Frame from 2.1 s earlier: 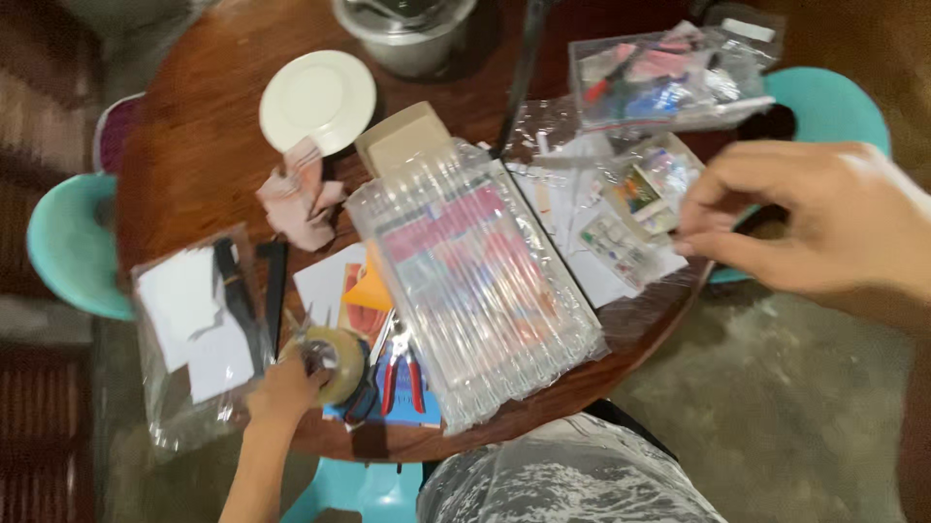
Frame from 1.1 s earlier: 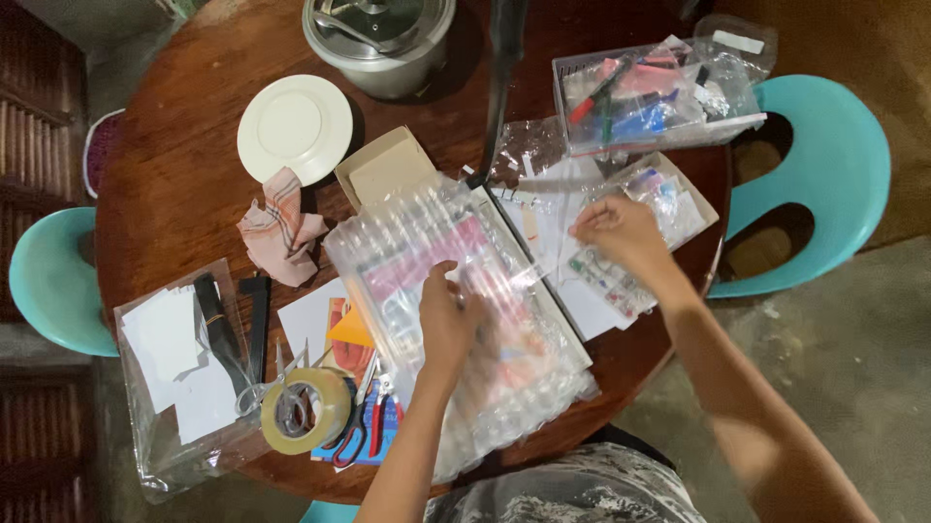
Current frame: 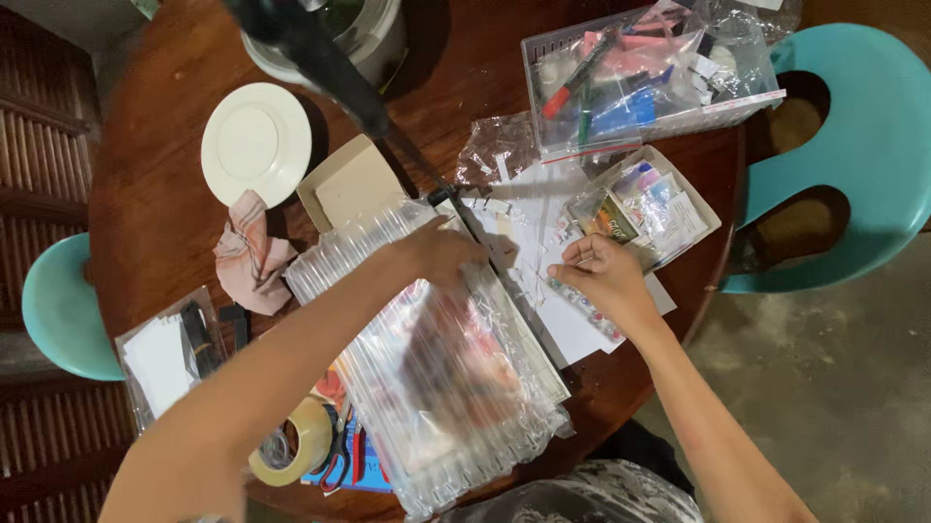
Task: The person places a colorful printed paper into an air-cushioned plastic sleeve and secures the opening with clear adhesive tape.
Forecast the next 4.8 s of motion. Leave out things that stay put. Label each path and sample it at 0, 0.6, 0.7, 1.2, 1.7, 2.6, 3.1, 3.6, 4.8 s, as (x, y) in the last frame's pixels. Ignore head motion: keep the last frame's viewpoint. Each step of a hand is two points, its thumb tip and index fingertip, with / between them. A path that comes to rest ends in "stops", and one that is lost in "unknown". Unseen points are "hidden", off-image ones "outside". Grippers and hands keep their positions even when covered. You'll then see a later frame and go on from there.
air-cushioned plastic sleeve with colorful print: (425, 356) (416, 367) (405, 369) (346, 517) outside outside (387, 386) (333, 443) (333, 443)
roll of clear adhesive tape: (291, 442) (291, 442) (291, 442) (291, 442) (291, 442) (291, 442) (291, 442) (291, 442) (270, 455)
left hand: (460, 294)/(484, 265) (441, 297)/(447, 291) (427, 299)/(436, 291) (352, 416)/(347, 405) outside (324, 450)/(319, 444) (419, 399)/(389, 356) (324, 434)/(305, 414) outside/(257, 513)
right hand: (552, 273)/(565, 260) (539, 285)/(549, 272) (529, 296)/(540, 280) (304, 493)/(325, 452) (432, 432)/(441, 402) (417, 514)/(420, 420) (484, 325)/(484, 314) (429, 382)/(435, 315) outside/(224, 423)

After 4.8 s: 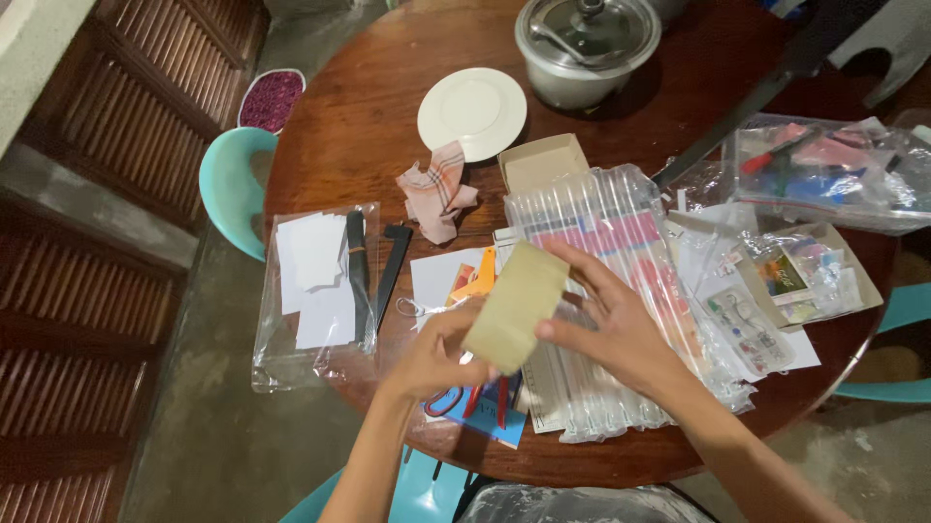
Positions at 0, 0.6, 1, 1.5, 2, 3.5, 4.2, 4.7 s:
roll of clear adhesive tape: (515, 307) (552, 333) (555, 341) (552, 325) (547, 334) (548, 344) (544, 369) (603, 375)
left hand: (492, 374)/(510, 340) (530, 416)/(552, 377) (547, 415)/(560, 372) (549, 384)/(548, 332) (559, 374)/(554, 333) (552, 402)/(550, 331) (578, 415)/(561, 367) (653, 429)/(629, 377)
right hand: (538, 331)/(548, 243) (574, 441)/(603, 284) (585, 390)/(588, 277) (558, 404)/(599, 260) (557, 418)/(573, 286) (550, 438)/(596, 275) (610, 406)/(605, 379) (688, 399)/(687, 388)

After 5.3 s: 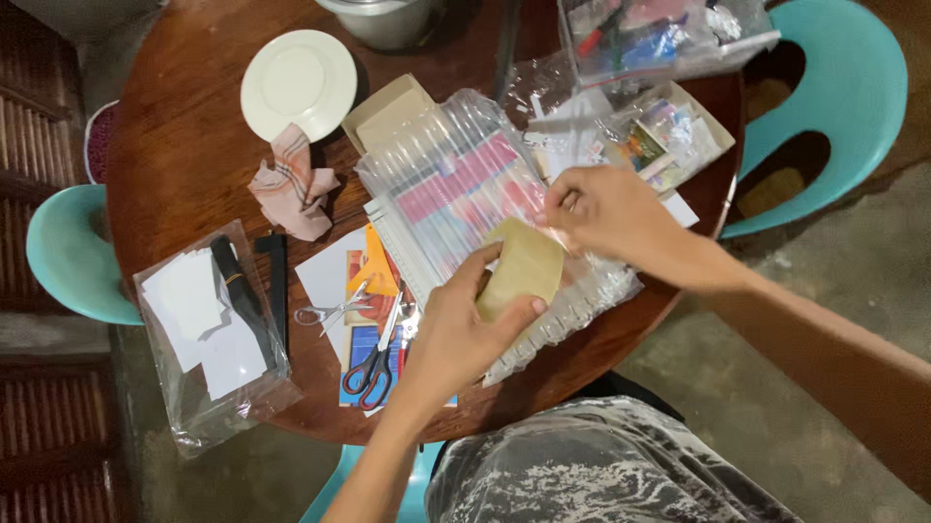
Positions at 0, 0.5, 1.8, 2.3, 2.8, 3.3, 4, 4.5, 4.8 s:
air-cushioned plastic sleeve with colorful print: (492, 225) (492, 225) (475, 244) (480, 245) (424, 255) (463, 243) (275, 260) (328, 370) (376, 377)
roll of clear adhesive tape: (519, 273) (394, 391) (418, 394) (418, 394) (418, 394) (418, 420) (473, 437) (422, 350) (388, 292)
left hand: (541, 300)/(503, 247) (391, 367)/(388, 370) (525, 225)/(542, 223) (507, 246)/(531, 232) (439, 257)/(475, 221) (420, 351)/(410, 350) (402, 420)/(444, 389) (386, 350)/(417, 326) (367, 323)/(409, 300)
right hand: (538, 222)/(551, 213) (729, 120)/(743, 127) (713, 164)/(717, 169) (633, 234)/(627, 227) (550, 334)/(547, 313) (524, 288)/(527, 268) (530, 210)/(471, 233) (554, 332)/(524, 308) (594, 309)/(559, 297)

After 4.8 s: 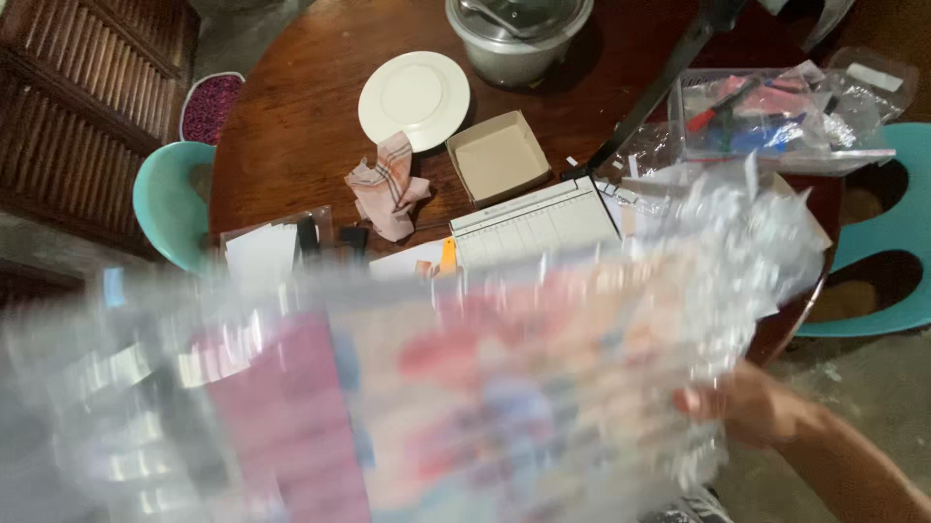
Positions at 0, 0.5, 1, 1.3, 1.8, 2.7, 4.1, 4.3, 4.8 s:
air-cushioned plastic sleeve with colorful print: (436, 392) (543, 440) (542, 357) (568, 298) (576, 266) (569, 282) (564, 341) (588, 332) (573, 300)
roll of clear adhesive tape: (487, 316) (459, 203) (513, 194) (530, 184) (548, 189) (529, 346) (483, 464) (496, 400) (506, 219)
left hand: (468, 341)/(503, 328) (406, 134)/(461, 148) (494, 148)/(513, 147) (524, 143)/(534, 143) (567, 190)/(558, 183) (535, 347)/(535, 336) (491, 470)/(483, 460) (498, 429)/(487, 376) (509, 205)/(524, 222)
right hand: (686, 383)/(636, 361) (692, 426)/(674, 392) (646, 367)/(636, 330) (654, 317)/(640, 302) (555, 285)/(575, 230) (561, 285)/(570, 232) (592, 401)/(537, 331) (615, 336)/(559, 283) (536, 277)/(533, 241)

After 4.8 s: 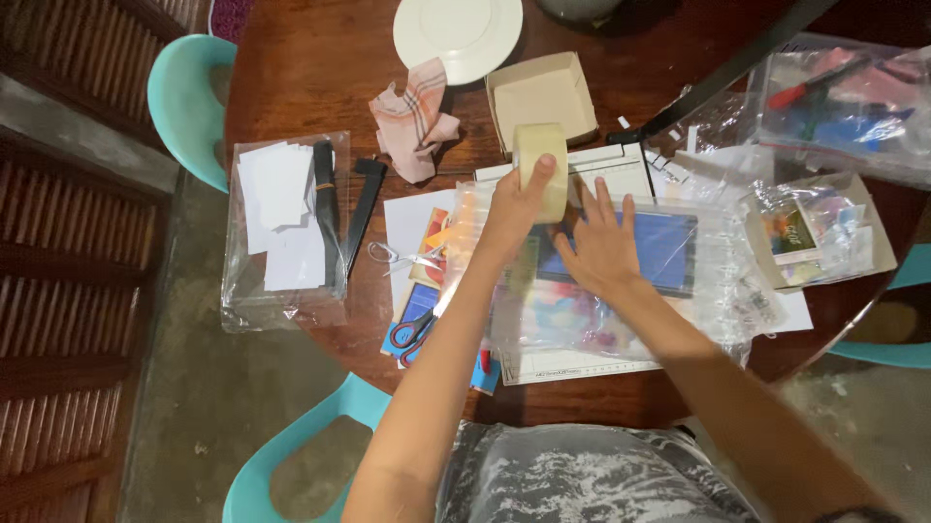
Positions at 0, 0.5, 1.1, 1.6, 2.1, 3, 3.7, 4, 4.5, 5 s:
air-cushioned plastic sleeve with colorful print: (596, 276) (599, 271) (597, 279) (588, 288) (588, 288) (619, 291) (594, 318) (594, 308) stops
roll of clear adhesive tape: (540, 171) (514, 347) (512, 399) (513, 409) (513, 425) (523, 164) (511, 162) (517, 148) (524, 152) (516, 170)
left hand: (547, 157)/(559, 178) (529, 355)/(524, 338) (523, 399)/(515, 395) (525, 389)/(519, 399) (514, 418)/(516, 417) (539, 167)/(535, 135) (499, 113)/(510, 114) (506, 100)/(516, 100) (515, 105)/(525, 107) (507, 129)/(519, 129)
right hand: (560, 241)/(564, 200) (555, 228)/(558, 185) (555, 227)/(560, 182) (508, 224)/(519, 173) (556, 382)/(535, 302) (613, 253)/(576, 236) (538, 252)/(540, 228) (520, 253)/(515, 235) (485, 255)/(491, 251) (462, 274)/(490, 229)

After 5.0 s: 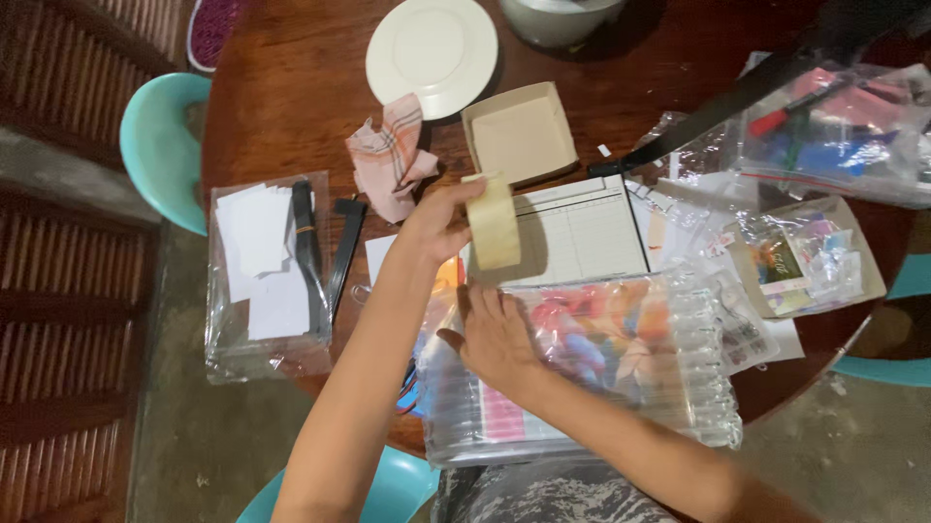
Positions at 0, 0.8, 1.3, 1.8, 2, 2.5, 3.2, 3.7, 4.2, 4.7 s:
air-cushioned plastic sleeve with colorful print: (579, 366) (575, 364) (577, 366) (582, 372) (575, 375) (562, 378) (544, 389) (412, 451) (679, 467) (736, 492)
roll of clear adhesive tape: (492, 221) (506, 316) (467, 451) (484, 451) (461, 464) (370, 449) (360, 451) (223, 410) (543, 348) (531, 357)
left hand: (480, 182)/(493, 178) (502, 333)/(493, 312) (461, 432)/(457, 427) (477, 519)/(479, 464) (456, 515)/(446, 452) (386, 450)/(385, 427) (355, 441)/(357, 440) (200, 370)/(221, 358) (492, 327)/(486, 213) (499, 339)/(548, 326)
right hand: (441, 333)/(468, 284) (533, 342)/(532, 289) (526, 331)/(531, 288) (473, 360)/(469, 298) (471, 362)/(468, 297) (463, 355)/(465, 291) (440, 437)/(426, 385) (389, 504)/(354, 388) outside/(648, 459) outside/(757, 481)

